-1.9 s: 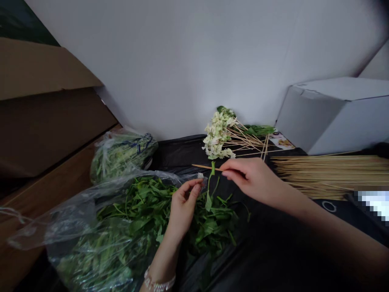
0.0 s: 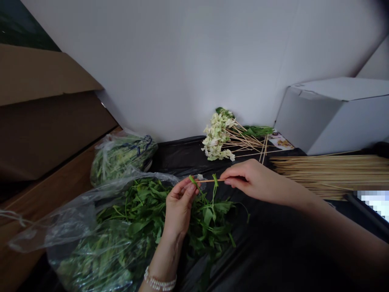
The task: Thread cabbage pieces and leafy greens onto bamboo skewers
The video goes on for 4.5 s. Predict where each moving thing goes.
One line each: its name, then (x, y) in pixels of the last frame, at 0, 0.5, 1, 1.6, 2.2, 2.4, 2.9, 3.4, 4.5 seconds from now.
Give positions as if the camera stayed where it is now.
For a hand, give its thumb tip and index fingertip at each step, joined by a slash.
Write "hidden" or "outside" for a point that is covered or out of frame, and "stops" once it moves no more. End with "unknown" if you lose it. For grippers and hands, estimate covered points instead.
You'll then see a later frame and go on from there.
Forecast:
bamboo skewer: (219, 180) (218, 183) (218, 181) (214, 184) (210, 189) (211, 190) (240, 143) (251, 127) (238, 142)
leafy green sprig: (213, 203) (213, 205) (212, 204) (207, 206) (210, 211) (212, 213) (221, 168) (230, 148) (223, 160)
leafy green sprig: (199, 190) (197, 193) (198, 192) (197, 194) (204, 204) (205, 205) (217, 170) (227, 151) (220, 163)
left hand: (196, 185)/(191, 179) (198, 187)/(192, 181) (196, 186)/(192, 180) (194, 187)/(191, 185) (203, 190)/(199, 183) (205, 192)/(202, 186) (209, 190)/(208, 186) (216, 199)/(222, 195) (224, 241)/(237, 237)
right hand: (227, 181)/(219, 184) (225, 183)/(218, 187) (224, 182)/(218, 186) (220, 184)/(214, 190) (213, 190)/(212, 197) (215, 192)/(217, 201) (246, 145)/(238, 144) (258, 134)/(251, 132) (244, 145)/(237, 145)

